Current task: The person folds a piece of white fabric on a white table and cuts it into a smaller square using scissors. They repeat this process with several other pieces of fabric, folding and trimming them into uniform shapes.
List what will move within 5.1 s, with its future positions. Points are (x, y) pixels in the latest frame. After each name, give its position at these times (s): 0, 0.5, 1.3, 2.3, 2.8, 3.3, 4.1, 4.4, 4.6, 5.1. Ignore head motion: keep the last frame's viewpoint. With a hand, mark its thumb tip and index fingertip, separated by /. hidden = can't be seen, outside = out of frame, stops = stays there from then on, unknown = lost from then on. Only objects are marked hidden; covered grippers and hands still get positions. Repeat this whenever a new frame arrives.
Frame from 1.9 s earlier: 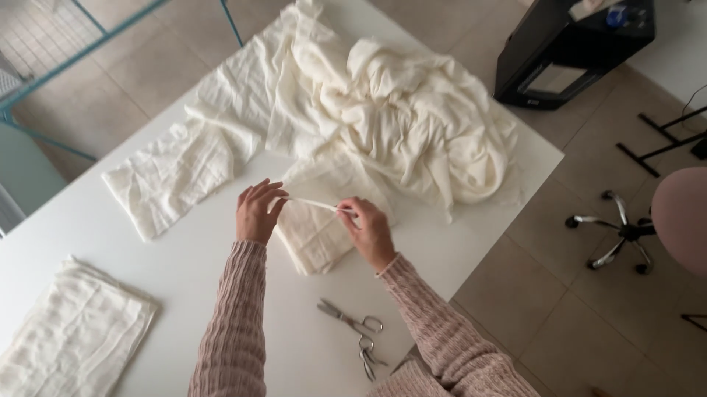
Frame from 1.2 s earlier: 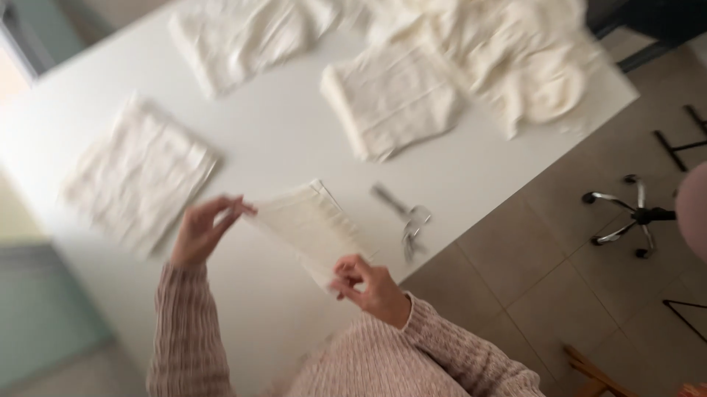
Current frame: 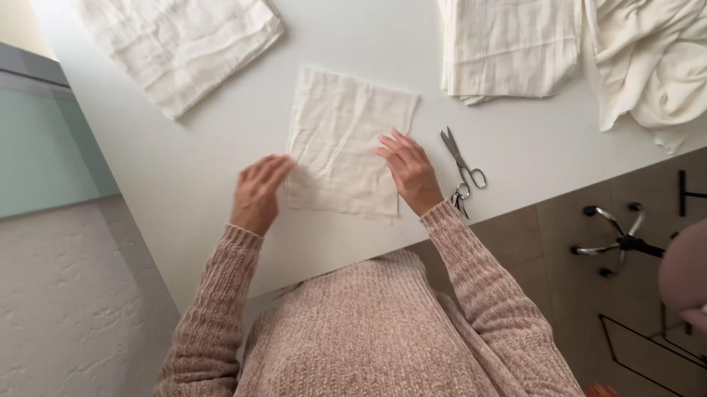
white fabric square: (348, 143) (345, 136) (344, 134) (352, 112) (345, 133) (351, 143) (354, 156) (351, 145) (352, 145) (340, 163)
left hand: (276, 180)/(297, 165) (306, 203)/(305, 198) (337, 189)/(347, 182) (290, 16)/(296, 13) (280, 189)/(290, 184) (301, 190)/(294, 178) (310, 186)/(291, 178) (302, 197)/(287, 195) (298, 196)/(282, 190) (292, 194)/(283, 200)
right hand: (387, 162)/(378, 153) (392, 203)/(391, 200) (400, 184)/(395, 184) (448, 77)/(457, 71) (377, 210)/(377, 202) (395, 209)/(398, 208) (416, 207)/(419, 209) (386, 223)/(389, 220) (389, 192)/(397, 196) (307, 75)/(315, 67)

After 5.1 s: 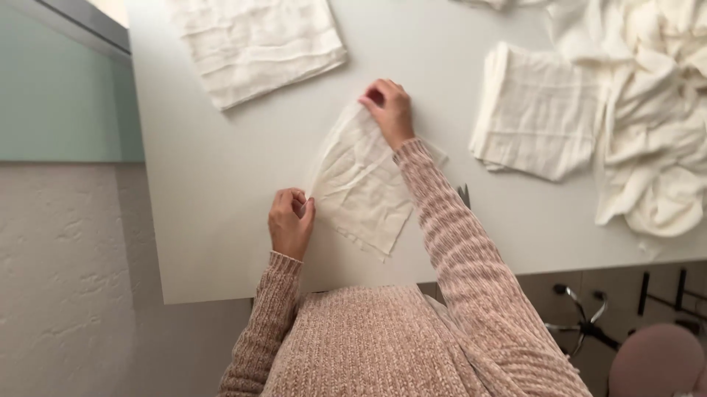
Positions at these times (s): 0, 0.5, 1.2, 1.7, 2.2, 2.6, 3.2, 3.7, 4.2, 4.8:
white fabric square: (365, 182) (349, 178) (339, 172) (350, 168) (352, 168) (355, 165) (345, 166) (342, 167) (355, 164) (352, 165)
left hand: (312, 199)/(303, 202) (294, 186)/(278, 176) (278, 169)/(271, 162) (328, 136)/(316, 129) (331, 136)/(321, 127) (335, 122)/(326, 123) (296, 165)/(280, 163) (278, 161)/(270, 165) (356, 154)/(348, 125) (344, 225)/(322, 193)
right hand: (356, 98)/(365, 93) (363, 95)/(371, 95) (358, 118)/(359, 95) (359, 115)/(360, 92) (360, 114)/(360, 90) (362, 115)/(361, 90) (362, 115)/(360, 90) (362, 115)/(359, 90) (362, 118)/(359, 92) (353, 193)/(347, 172)

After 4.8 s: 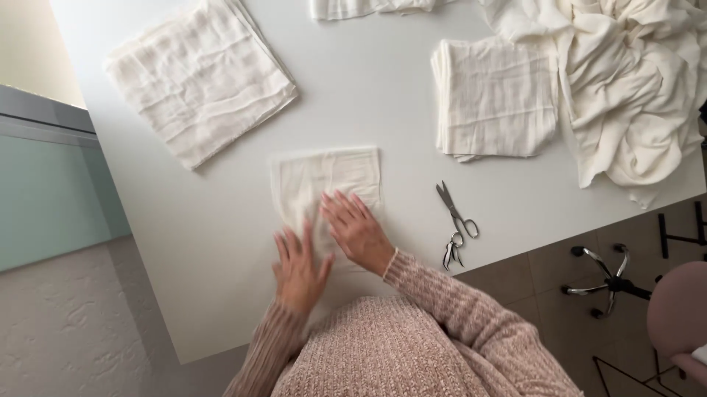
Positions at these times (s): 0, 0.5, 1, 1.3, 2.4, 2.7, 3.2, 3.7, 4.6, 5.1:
white fabric square: (327, 193) (348, 204) (356, 229) (356, 232) (358, 226) (362, 208) (349, 222) (357, 217) (366, 223) (357, 179)
metal scissors with ribbon: (455, 214) (455, 214) (455, 214) (455, 214) (455, 214) (455, 214) (455, 214) (455, 214) (452, 227) (463, 255)
left hand: (332, 252)/(304, 225) (328, 217)/(328, 188) (315, 246)/(315, 218) (320, 252)/(314, 220) (319, 249)/(307, 215) (314, 237)/(305, 207) (317, 234)/(303, 205) (323, 229)/(312, 200) (378, 218)/(397, 202) (367, 209)/(372, 181)
right hand: (332, 221)/(322, 202) (346, 248)/(339, 227) (379, 171)/(391, 163) (384, 169)/(393, 167) (398, 163)/(405, 159) (325, 233)/(322, 205) (341, 200)/(353, 163) (324, 228)/(331, 188) (452, 238)/(463, 231) (464, 257)/(454, 248)

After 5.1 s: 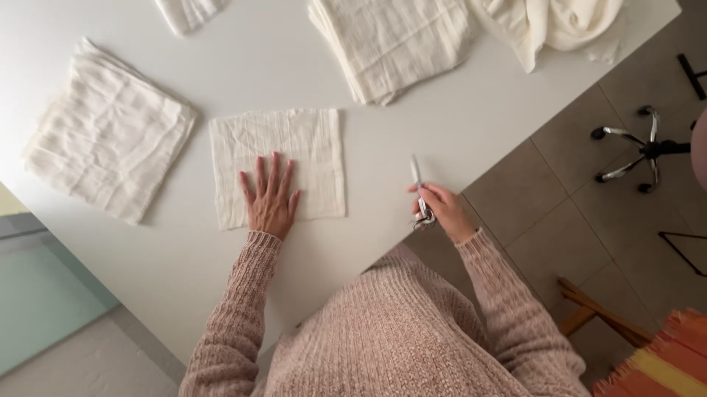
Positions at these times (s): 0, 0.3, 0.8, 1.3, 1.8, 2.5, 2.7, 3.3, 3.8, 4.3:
white fabric square: (278, 163) (313, 180) (332, 190) (334, 190) (339, 192) (341, 196) (341, 198) (345, 211) (345, 215) (348, 222)
metal scissors with ribbon: (421, 192) (424, 250) (424, 244) (427, 237) (425, 237) (421, 234) (422, 236) (421, 242) stops
left hand: (303, 188)/(294, 159) (347, 203)/(335, 175) (386, 194)/(378, 167) (384, 193)/(375, 167) (386, 195)/(376, 169) (390, 200)/(375, 172) (390, 200)/(373, 172) (396, 220)/(379, 191) (396, 224)/(381, 196) (397, 234)/(386, 206)
right hand: (421, 194)/(410, 189) (428, 270)/(412, 244) (424, 263)/(404, 262) (424, 253)/(401, 255) (424, 256)/(400, 257) (418, 251)/(401, 258) (416, 251)/(404, 259) (419, 256)/(398, 265) stops

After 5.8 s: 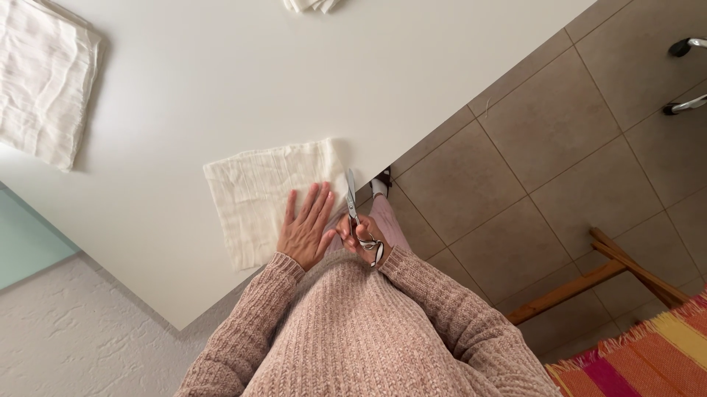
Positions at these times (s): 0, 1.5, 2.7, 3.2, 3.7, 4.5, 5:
white fabric square: (274, 201) (278, 205) (244, 161) (265, 148) (142, 124) (22, 36) outside
metal scissors with ribbon: (352, 210) (357, 194) (382, 94) (268, 61) stops
left hand: (336, 229)/(334, 193) (335, 193)/(343, 164) (247, 127)/(219, 98) (184, 160)/(164, 154) outside outside outside
right hand: (360, 225)/(345, 233) (345, 214)/(349, 216) (386, 127)/(376, 85) (199, 137)/(170, 95) (51, 61)/(44, 50) outside outside

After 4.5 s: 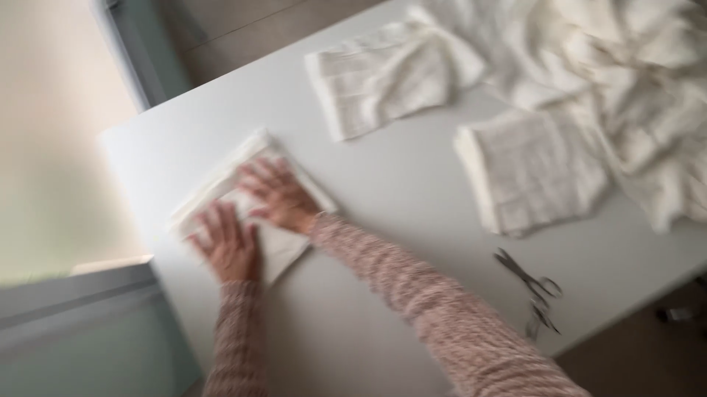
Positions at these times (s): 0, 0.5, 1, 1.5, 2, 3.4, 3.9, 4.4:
white fabric square: (256, 210) (233, 222) stops
white fabric square: (532, 171) (532, 171) (513, 177) (508, 185) (501, 187) (367, 344) (380, 324) (379, 320)
left hand: (254, 220)/(228, 197) (427, 194)/(438, 186) (463, 174)/(479, 178) (466, 189)/(469, 187) (470, 178)/(476, 173) (397, 293)/(402, 280) (392, 332)/(379, 306) (348, 308)/(334, 284)
right hand: (246, 211)/(238, 178) (448, 221)/(454, 221) (491, 234)/(498, 233) (475, 234)/(491, 232) (540, 222)/(537, 215) (445, 392)/(446, 389) (405, 347)/(406, 313) (388, 354)/(387, 316)

